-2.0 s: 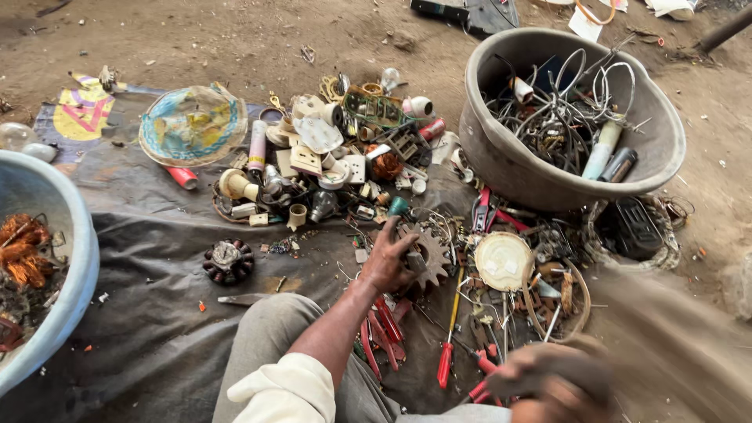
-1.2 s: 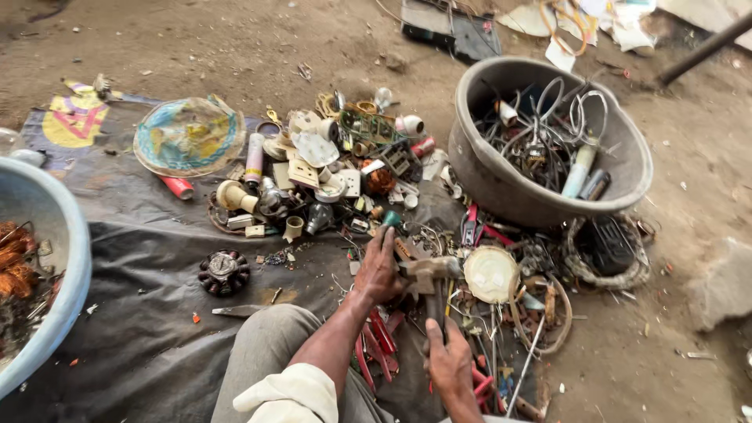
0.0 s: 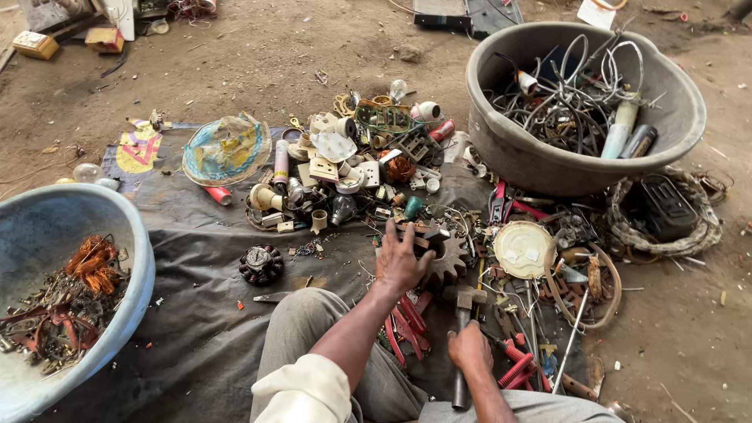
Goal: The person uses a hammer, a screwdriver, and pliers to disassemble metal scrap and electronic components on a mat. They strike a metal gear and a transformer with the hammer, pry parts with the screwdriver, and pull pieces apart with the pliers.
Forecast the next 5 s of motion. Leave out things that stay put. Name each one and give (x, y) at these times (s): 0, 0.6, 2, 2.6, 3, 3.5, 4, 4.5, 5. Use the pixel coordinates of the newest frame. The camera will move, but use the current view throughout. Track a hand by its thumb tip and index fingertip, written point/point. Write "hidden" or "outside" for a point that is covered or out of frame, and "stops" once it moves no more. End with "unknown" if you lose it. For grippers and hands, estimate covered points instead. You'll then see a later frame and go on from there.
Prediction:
large hammer with long steel handle: hidden hidden (455, 311) (475, 294) (466, 293) (470, 294) (476, 288) (500, 313) (477, 320)
short flat metal bar: (434, 240) hidden hidden (432, 237) (432, 248) (440, 249) (441, 243) (472, 221) (472, 221)
left hand: (430, 255)/(406, 222) (226, 330)/(206, 316) (464, 301)/(444, 279) (443, 247)/(421, 222) (421, 260)/(423, 226) (414, 258)/(423, 235) (423, 256)/(419, 238) (423, 247)/(419, 219) (412, 263)/(424, 228)
right hand: (451, 332)/(469, 330) (437, 326)/(462, 330) (438, 344)/(450, 321) (464, 313)/(463, 314) (458, 311)/(462, 309) (459, 307)/(462, 313) (476, 318)/(494, 292) (495, 319)/(491, 323) (472, 313)/(493, 301)

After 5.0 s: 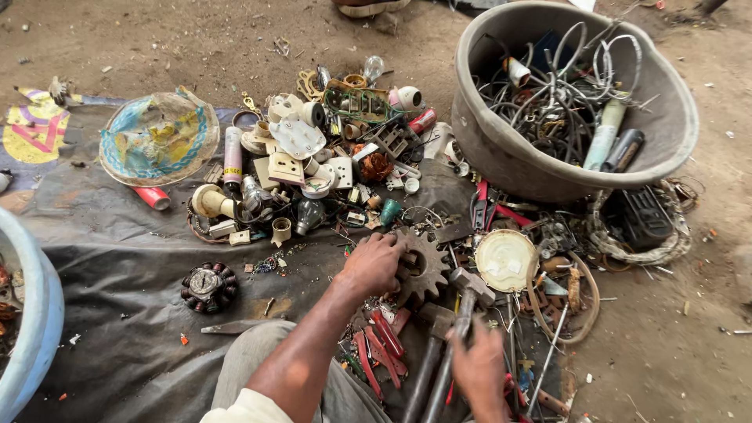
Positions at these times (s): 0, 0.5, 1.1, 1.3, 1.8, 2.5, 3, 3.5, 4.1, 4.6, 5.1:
large hammer with long steel handle: (456, 341) (457, 336) (457, 336) (457, 336) (457, 336) (455, 344) (472, 337) (459, 324) (476, 350) (464, 354) (504, 336)
rusty transformer: (399, 258) (393, 255) (398, 256) (398, 259) (396, 260) (396, 269) (400, 270) (400, 270) (380, 260) (394, 264) (396, 268)
short flat metal bar: (452, 231) (443, 235) (462, 238) (469, 240) (410, 254) (408, 264) (412, 264) hidden hidden (414, 254) (414, 264)
left hand: (390, 285)/(403, 244) (383, 276)/(398, 253) (383, 277)/(399, 248) (391, 285)/(398, 249) (395, 289)/(393, 255) (408, 274)/(411, 262) (408, 275)/(419, 257) (407, 271)/(415, 262) (435, 276)/(433, 274) (412, 267)/(408, 250) (402, 271)/(401, 262)
right hand: (451, 334)/(472, 318) (465, 236)/(449, 221) (461, 250)/(462, 238) (469, 254)/(471, 242) (423, 264)/(416, 246) (458, 305)/(481, 291) (465, 360)/(461, 354) (455, 372)/(469, 344) (478, 376)/(463, 360) (471, 376)/(455, 362) (495, 364)/(493, 342)

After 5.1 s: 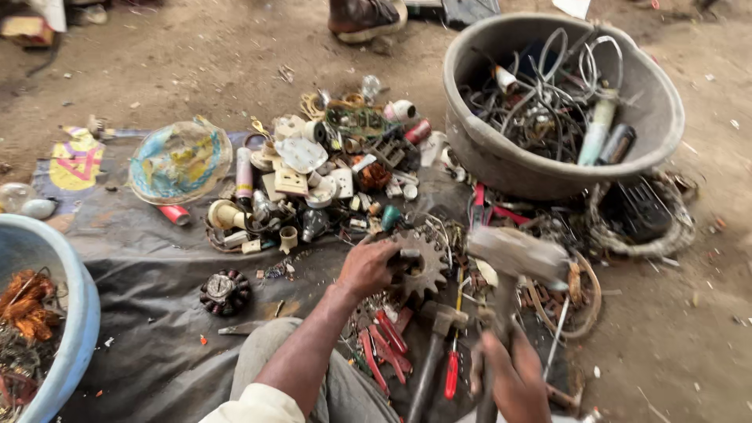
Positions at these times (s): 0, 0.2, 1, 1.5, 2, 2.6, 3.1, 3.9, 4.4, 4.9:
large hammer with long steel handle: (502, 323) (447, 304) (465, 311) (455, 319) (447, 321) (443, 317) (444, 302) (451, 286) (448, 297) (618, 317)
rusty transformer: (396, 263) (392, 265) (402, 269) (406, 265) (400, 253) (396, 260) (396, 253) (383, 237) (392, 245) (391, 249)
short flat metal bar: (410, 256) (411, 257) (412, 262) (412, 264) (412, 266) (407, 273) (408, 264) (394, 235) (404, 252) (401, 254)
left hand: (400, 264)/(399, 256) (401, 264)/(396, 260) (396, 268)/(402, 258) (430, 287)/(408, 245) (423, 280)/(378, 232) (416, 284)/(376, 234) (416, 277)/(365, 222) (401, 253)/(358, 208) (406, 265)/(369, 217) (405, 268)/(366, 223)
right hand: (488, 344)/(488, 325) (442, 318)/(451, 315) (450, 330)/(448, 320) (443, 336)/(450, 323) (437, 337)/(439, 329) (441, 334)/(456, 315) (436, 321)/(449, 306) (435, 305)/(452, 278) (439, 311)/(456, 289) (448, 310)/(458, 289)

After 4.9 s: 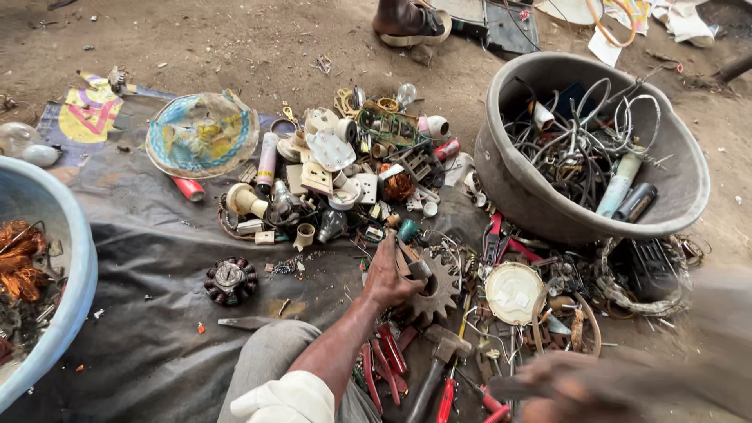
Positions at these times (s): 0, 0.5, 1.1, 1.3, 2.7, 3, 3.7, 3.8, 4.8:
large hammer with long steel handle: (635, 376) (667, 381) (657, 382) (457, 317) (464, 360) (440, 356) (450, 369) stops
rusty transformer: (407, 261) (407, 259) (408, 256) (410, 259) (417, 268) (434, 297) (422, 333) (418, 330) (405, 325)
short flat metal bar: (419, 269) (419, 266) (420, 264) hidden hidden hidden hidden hidden (501, 369)
left hand: (421, 284)/(390, 231) (421, 283)/(389, 228) (425, 282)/(391, 224) (426, 283)/(397, 225) (409, 242)/(411, 246) (430, 269)/(436, 282) (429, 303)/(432, 307) (418, 289)/(419, 292) (412, 291)/(424, 291)
right hand: (466, 336)/(476, 317) (472, 346)/(486, 322) (472, 338)/(486, 316) (454, 336)/(466, 315) (455, 362)/(456, 365) (462, 332)/(474, 314) (448, 315)/(448, 315) (452, 330)/(451, 324) (484, 368)/(504, 352)

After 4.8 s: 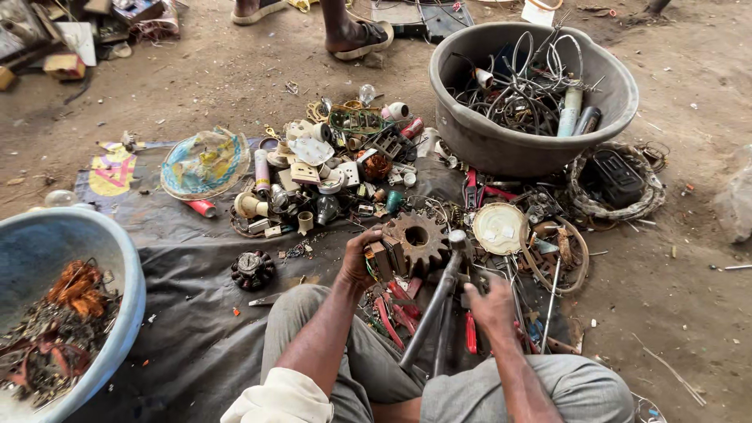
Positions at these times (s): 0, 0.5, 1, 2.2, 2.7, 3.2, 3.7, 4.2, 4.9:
rusty transformer: (381, 261) (405, 285) (388, 259) (421, 264) (413, 281) (382, 210) (390, 212) stops
left hand: (378, 230)/(390, 229) (389, 249)/(411, 262) (371, 241)/(383, 244) (418, 286)/(419, 249) (401, 257)/(393, 235) (341, 208)/(334, 207) (344, 210)/(342, 210) (342, 209)/(339, 208) (348, 209)/(344, 208)
right hand: (466, 286)/(482, 270) (394, 318)/(426, 260) (446, 285)/(457, 259) (422, 290)/(435, 245) (405, 278)/(410, 266) (381, 214)/(398, 188) (379, 216)/(403, 193) (380, 225)/(389, 195) (391, 241)/(396, 208)

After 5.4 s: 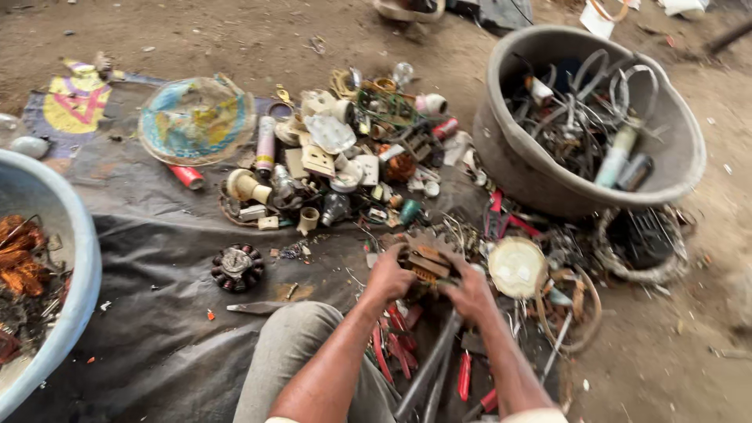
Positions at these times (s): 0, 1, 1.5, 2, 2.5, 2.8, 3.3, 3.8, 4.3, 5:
large hammer with long steel handle: (445, 341) (450, 342) (452, 342) (481, 347) (470, 318) (555, 324) (545, 299) (483, 317) (466, 314) (474, 345)
rusty transformer: (427, 263) (438, 259) (440, 257) (428, 265) (422, 261) (425, 267) (427, 259) (427, 262) (423, 255) (428, 263)
left hand: (414, 275)/(404, 244) (438, 282)/(435, 249) (453, 276)/(434, 231) (439, 283)/(408, 236) (441, 285)/(421, 251) (439, 284)/(419, 251) (439, 283)/(416, 245) (441, 284)/(417, 246) (439, 282)/(416, 246) (427, 286)/(420, 236)
right hand: (437, 286)/(441, 251) (443, 331)/(464, 318) (444, 325)/(466, 321) (473, 332)/(473, 333) (470, 310)/(468, 319) (527, 335)/(513, 326) (518, 314)/(509, 315) (467, 315)/(475, 313) (463, 305)/(467, 309) (472, 346)/(460, 357)

